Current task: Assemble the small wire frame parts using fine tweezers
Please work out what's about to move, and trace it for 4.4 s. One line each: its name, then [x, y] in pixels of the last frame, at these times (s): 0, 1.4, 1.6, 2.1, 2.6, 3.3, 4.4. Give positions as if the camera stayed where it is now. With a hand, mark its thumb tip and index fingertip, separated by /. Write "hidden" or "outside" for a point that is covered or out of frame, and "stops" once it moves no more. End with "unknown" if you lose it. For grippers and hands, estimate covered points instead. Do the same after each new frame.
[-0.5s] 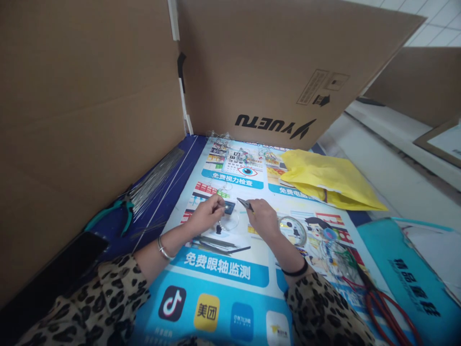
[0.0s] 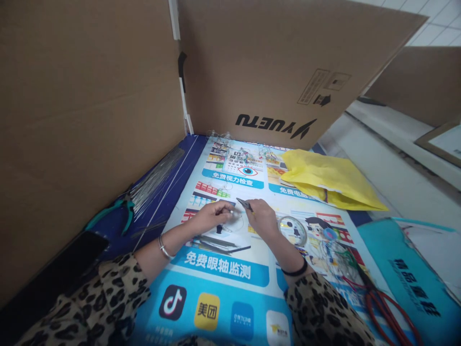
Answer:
small beaded wire frame: [233, 211] [231, 215] [231, 214] [224, 199] [213, 195] [216, 201] [218, 205]
left hand: [233, 216]/[235, 212] [231, 212]/[226, 211] [230, 211]/[226, 210] [227, 203]/[224, 206] [209, 188]/[210, 191] [211, 195]/[211, 196] [214, 199]/[216, 200]

